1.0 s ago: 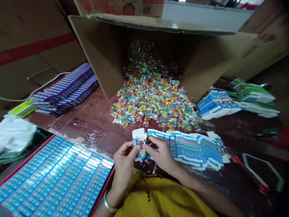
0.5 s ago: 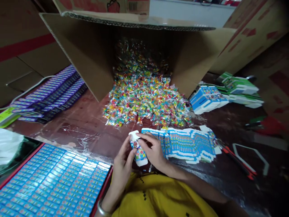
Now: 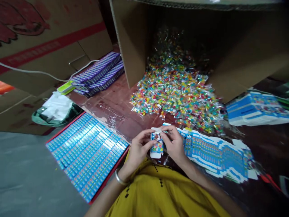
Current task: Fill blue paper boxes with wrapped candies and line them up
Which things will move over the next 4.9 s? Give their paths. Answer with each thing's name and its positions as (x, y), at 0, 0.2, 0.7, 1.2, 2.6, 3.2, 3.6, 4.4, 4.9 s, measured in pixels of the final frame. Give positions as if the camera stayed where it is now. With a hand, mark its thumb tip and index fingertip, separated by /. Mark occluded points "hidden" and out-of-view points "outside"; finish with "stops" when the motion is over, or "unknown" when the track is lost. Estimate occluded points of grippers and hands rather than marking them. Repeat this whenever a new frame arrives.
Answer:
small blue paper box: (157, 144) (155, 145) (155, 147) (150, 146) (145, 130) (148, 138) (147, 139) (145, 139) (89, 98)
left hand: (157, 141)/(154, 132) (155, 142)/(148, 131) (155, 145)/(152, 129) (152, 142)/(151, 134) (146, 134)/(145, 126) (148, 136)/(145, 127) (147, 137)/(141, 130) (146, 137)/(144, 130) (90, 101)/(91, 97)
right hand: (162, 133)/(161, 131) (160, 134)/(159, 133) (155, 132)/(158, 134) (154, 136)/(153, 138) (146, 120)/(144, 122) (150, 128)/(151, 126) (147, 129)/(149, 130) (149, 133)/(146, 131) (157, 131)/(155, 129)

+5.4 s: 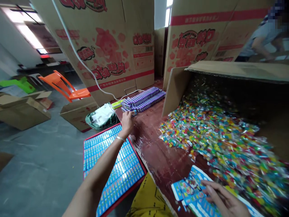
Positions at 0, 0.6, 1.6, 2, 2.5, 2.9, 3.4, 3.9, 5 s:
small blue paper box: (184, 189) (189, 184) (191, 190) (185, 172) (185, 175) (185, 178) (182, 178) (177, 182) (178, 159)
left hand: (137, 117)/(136, 114) (192, 195)/(187, 172) (195, 194)/(197, 195) (187, 172)/(186, 170) (185, 175)/(182, 159) (184, 179)/(182, 165) (181, 178)/(178, 164) (178, 175)/(177, 165) (177, 165)/(178, 156)
right hand: (207, 187)/(202, 182) (204, 177)/(205, 178) (200, 207)/(198, 205) (191, 174)/(194, 187) (189, 170)/(189, 161) (190, 168)/(191, 170) (183, 166)/(186, 167) (182, 170)/(179, 171) (182, 146)/(181, 149)

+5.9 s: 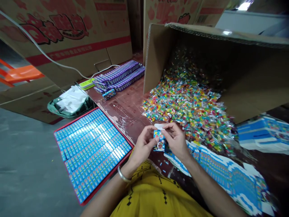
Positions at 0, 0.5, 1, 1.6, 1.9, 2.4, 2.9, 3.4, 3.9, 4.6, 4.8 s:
small blue paper box: (159, 139) (158, 140) (158, 142) (154, 137) (153, 137) (112, 96) stops
small blue paper box: hidden hidden hidden hidden hidden hidden (172, 144) (172, 141) (174, 137) (169, 153) (162, 140)
left hand: (160, 138)/(157, 130) (159, 140)/(155, 128) (159, 141)/(159, 129) (154, 134)/(152, 126) (155, 138)/(153, 127) (113, 98)/(113, 97) (128, 107)/(123, 100) (173, 156)/(170, 135) (180, 149)/(174, 131) (173, 160)/(177, 155) (166, 143)/(168, 141)
right hand: (163, 131)/(164, 129) (159, 129)/(161, 129) (159, 130)/(161, 132) (154, 149)/(154, 125) (153, 146)/(153, 126) (166, 140)/(168, 123) (187, 138)/(184, 131) (179, 133)/(176, 131) (181, 133)/(176, 133) (175, 167)/(171, 163) (173, 141)/(171, 132)

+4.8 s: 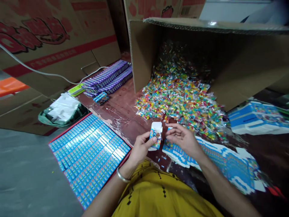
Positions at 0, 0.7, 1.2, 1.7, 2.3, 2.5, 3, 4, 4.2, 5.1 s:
small blue paper box: (156, 137) (158, 139) (157, 145) (156, 145) (152, 139) (152, 136) (144, 130) (149, 130) (151, 135) (151, 138)
left hand: (159, 139)/(161, 137) (157, 140)/(155, 128) (156, 140)/(151, 132) (156, 143)/(153, 131) (149, 135)/(144, 132) (146, 133)/(140, 129) (148, 134)/(147, 128) (150, 135)/(144, 122) (153, 138)/(149, 127) (152, 140)/(149, 126)
right hand: (166, 137)/(163, 128) (161, 133)/(158, 127) (161, 131)/(162, 128) (156, 131)/(159, 133) (167, 114)/(165, 112) (168, 101)/(167, 101) (165, 96)/(164, 95) (158, 122)/(154, 118) (154, 131)/(155, 125) (152, 127)/(155, 129)

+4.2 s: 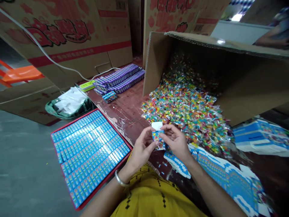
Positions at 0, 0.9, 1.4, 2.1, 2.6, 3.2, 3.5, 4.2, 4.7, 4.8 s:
small blue paper box: (158, 138) (159, 141) (154, 138) (112, 98) stops
small blue paper box: (172, 147) (172, 147) (172, 147) (172, 147) (172, 147) (175, 141) (167, 144) (161, 139) (163, 143) (163, 145)
left hand: (159, 142)/(156, 131) (158, 143)/(156, 129) (154, 137)/(150, 130) (111, 98)/(109, 94) (171, 160)/(165, 145) (180, 153)/(172, 134) (172, 151)/(174, 139) (161, 141)/(153, 129) (162, 145)/(161, 131) (162, 146)/(162, 135)
right hand: (161, 135)/(162, 130) (160, 130)/(162, 133) (154, 145)/(153, 125) (167, 145)/(169, 129) (182, 135)/(179, 136) (182, 132)/(181, 135) (173, 146)/(171, 138) (166, 136)/(164, 137) (166, 138)/(165, 129) (167, 137)/(164, 133)

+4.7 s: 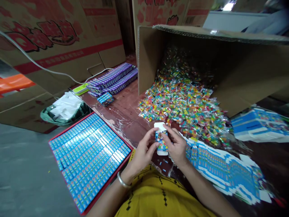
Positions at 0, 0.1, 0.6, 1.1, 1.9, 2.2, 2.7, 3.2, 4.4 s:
small blue paper box: (161, 140) (161, 143) (161, 146) (158, 144) (149, 136) (141, 131) (152, 130) (157, 138) (153, 140)
wrapped candy: hidden hidden hidden hidden (153, 109) (162, 101) (155, 120) hidden hidden
left hand: (160, 142)/(158, 129) (160, 144)/(160, 133) (158, 142)/(153, 132) (157, 143)/(156, 127) (144, 136)/(139, 131) (143, 136)/(143, 131) (152, 135)/(152, 129) (158, 140)/(155, 130) (154, 138)/(151, 129)
right hand: (164, 135)/(163, 126) (164, 134)/(161, 131) (161, 133)/(163, 133) (159, 129)/(162, 132) (153, 111)/(152, 108) (161, 101)/(161, 102) (156, 119)/(155, 120) (159, 131)/(159, 132) (155, 151)/(152, 130)

